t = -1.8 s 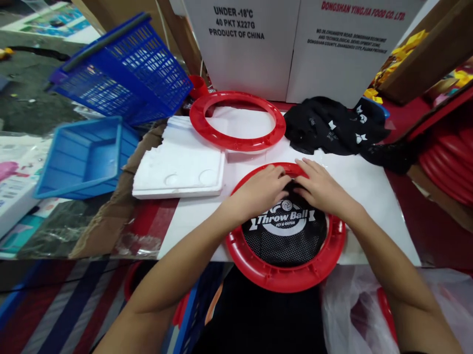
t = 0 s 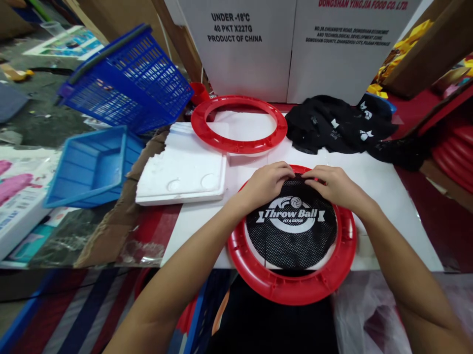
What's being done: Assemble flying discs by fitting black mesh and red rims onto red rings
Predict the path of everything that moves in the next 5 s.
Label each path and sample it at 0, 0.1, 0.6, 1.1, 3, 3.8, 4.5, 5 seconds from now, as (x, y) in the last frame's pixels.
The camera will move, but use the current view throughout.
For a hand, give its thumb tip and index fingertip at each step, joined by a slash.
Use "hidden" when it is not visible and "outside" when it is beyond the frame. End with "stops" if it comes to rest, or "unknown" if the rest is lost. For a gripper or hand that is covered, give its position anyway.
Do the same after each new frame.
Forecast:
red plastic ring: (292, 234) (292, 234) (292, 234) (292, 234) (293, 220) (306, 215) stops
black Throw Ball mesh: (291, 222) (291, 222) (292, 222) (292, 221) (295, 213) (305, 213) (306, 216) (306, 217)
left hand: (287, 177)/(296, 179) (287, 178)/(297, 179) (289, 180)/(299, 178) (288, 179)/(298, 178) (285, 241)/(289, 239) (304, 260)/(309, 258) (308, 274)/(312, 276) (308, 276)/(319, 281)
right hand: (308, 180)/(299, 179) (308, 179)/(298, 178) (309, 177)/(296, 176) (311, 178)/(298, 177) (284, 279)/(278, 257) (323, 265)/(314, 265) (331, 272)/(327, 277) (333, 277)/(326, 283)

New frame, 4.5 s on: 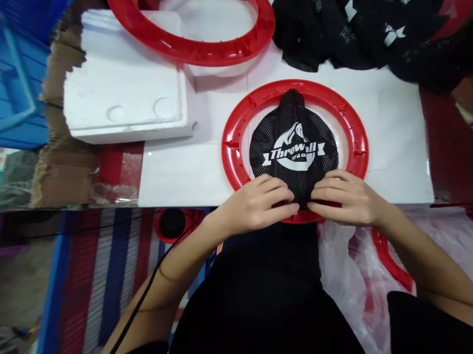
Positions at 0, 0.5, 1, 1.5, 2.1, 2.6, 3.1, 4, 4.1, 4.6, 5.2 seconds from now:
red plastic ring: (295, 150) (295, 151) (295, 152) (293, 229) (285, 216) (287, 215) (286, 215) (289, 201) (295, 177) (286, 212) (284, 209)
black Throw Ball mesh: (293, 151) (292, 152) (293, 150) (283, 214) (285, 186) (286, 183) (285, 183) (290, 181) (290, 167) (287, 210) (285, 205)
left hand: (291, 208)/(295, 210) (290, 210)/(302, 213) (293, 215)/(294, 214) (269, 217)/(291, 202) (285, 143)/(288, 145) (279, 137)/(283, 141) (275, 137)/(282, 139) (252, 141)/(260, 136) (243, 157)/(251, 151) (286, 173)/(283, 167) (288, 154)/(278, 150)
right hand: (316, 207)/(311, 211) (318, 211)/(309, 216) (313, 213)/(310, 213) (289, 198)/(278, 196) (293, 149)/(286, 148) (287, 135)/(288, 143) (286, 133)/(287, 141) (303, 123)/(305, 131) (320, 144)/(326, 144) (304, 168)/(296, 170) (291, 145)/(289, 141)

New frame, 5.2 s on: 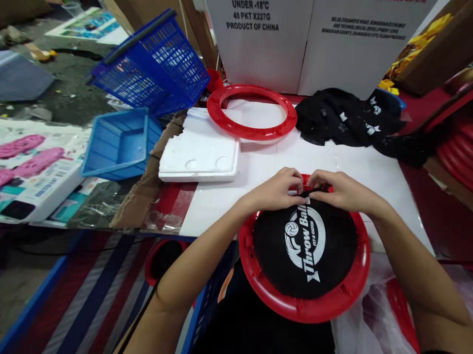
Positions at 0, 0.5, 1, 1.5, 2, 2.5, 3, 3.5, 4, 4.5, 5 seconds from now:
red plastic ring: (304, 248) (305, 238) (303, 238) (303, 239) (304, 238) (311, 240) (308, 266) (307, 264) stops
black Throw Ball mesh: (305, 244) (304, 233) (302, 229) (302, 228) (303, 227) (311, 232) (309, 255) (308, 251) stops
left hand: (307, 201)/(300, 197) (306, 184)/(303, 183) (300, 176)/(299, 179) (297, 173)/(297, 176) (297, 175)/(297, 176) (292, 215)/(291, 196) (285, 214)/(278, 213) (274, 203)/(275, 207) (273, 206)/(275, 206) (289, 203)/(292, 203) (290, 195)/(292, 200)
right hand: (311, 196)/(308, 192) (312, 180)/(309, 179) (307, 175)/(302, 174) (305, 173)/(300, 174) (310, 175)/(302, 180) (306, 200)/(296, 197) (315, 201)/(315, 202) (318, 195)/(315, 199) (318, 195)/(317, 204) (308, 198)/(306, 201) (305, 194)/(306, 200)

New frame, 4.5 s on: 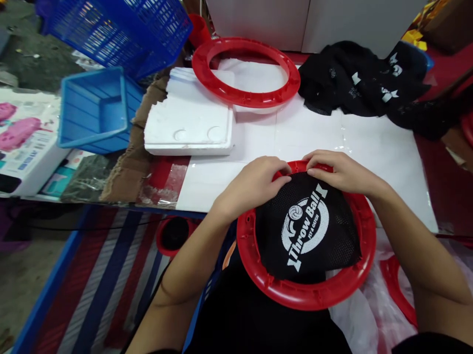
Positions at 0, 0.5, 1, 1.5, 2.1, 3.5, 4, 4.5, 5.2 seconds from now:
red plastic ring: (306, 235) (307, 236) (305, 240) (304, 241) (302, 220) (312, 224) stops
black Throw Ball mesh: (306, 225) (306, 225) (305, 229) (305, 227) (300, 211) (308, 216) stops
left hand: (288, 177)/(291, 178) (290, 169)/(292, 176) (288, 173)/(297, 176) (296, 173)/(295, 179) (269, 173)/(276, 170) (294, 161)/(297, 165) (296, 162)/(301, 166) (311, 170)/(313, 173) (308, 162)/(311, 161)
right hand: (309, 173)/(307, 176) (307, 169)/(307, 175) (306, 172)/(307, 177) (308, 171)/(309, 176) (322, 175)/(320, 174) (335, 166)/(331, 173) (339, 172)/(336, 175) (332, 174)/(330, 177) (330, 165)/(337, 165)

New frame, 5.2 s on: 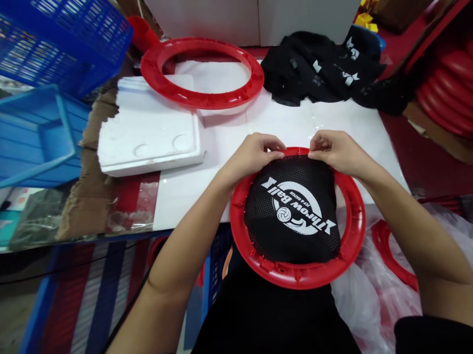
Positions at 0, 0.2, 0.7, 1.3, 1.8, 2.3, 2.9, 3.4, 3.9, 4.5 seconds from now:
red plastic ring: (298, 217) (297, 217) (297, 218) (296, 220) (298, 229) (297, 232) (306, 205) (312, 215) (310, 216) (308, 214)
black Throw Ball mesh: (293, 208) (293, 208) (293, 209) (293, 211) (296, 221) (295, 225) (303, 204) (312, 211) (310, 211) (308, 209)
left hand: (283, 155)/(286, 153) (280, 155)/(286, 154) (290, 157)/(297, 159) (297, 159)/(299, 159) (304, 162)/(305, 166) (294, 167)/(289, 171) (299, 173)/(304, 160) (293, 163)/(289, 164) (289, 154)/(292, 158) (288, 154)/(288, 159)
right hand: (305, 154)/(312, 152) (307, 153)/(308, 153) (307, 156)/(306, 154) (317, 167)/(320, 171) (313, 161)/(316, 171) (310, 161)/(313, 171) (323, 184)/(331, 176) (341, 169)/(343, 170) (345, 168)/(348, 173) (341, 163)/(341, 166)

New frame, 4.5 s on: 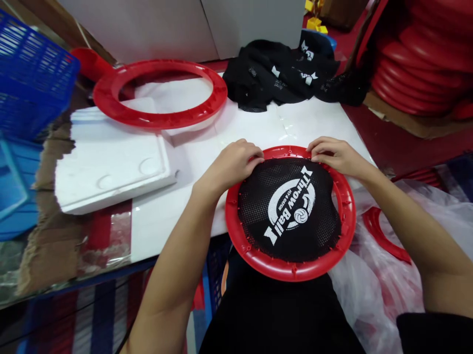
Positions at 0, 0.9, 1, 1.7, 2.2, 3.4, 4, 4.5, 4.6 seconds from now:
red plastic ring: (290, 213) (289, 215) (290, 216) (291, 222) (289, 223) (289, 224) (284, 230) stops
black Throw Ball mesh: (290, 208) (287, 210) (288, 211) (290, 217) (288, 216) (289, 217) (285, 222) stops
left hand: (261, 159)/(263, 163) (282, 180)/(286, 167) (283, 181)/(283, 168) (272, 161)/(275, 156) (278, 162)/(280, 163) (274, 163)/(285, 166) (266, 167)/(276, 171) (288, 173)/(300, 170) (286, 173)/(298, 169)
right hand: (312, 158)/(313, 162) (316, 161)/(315, 164) (311, 168)/(305, 166) (303, 159)/(305, 167) (304, 159)/(304, 166) (291, 157)/(294, 163) (305, 170)/(306, 173) (304, 164)/(302, 168) (304, 163)/(303, 168)

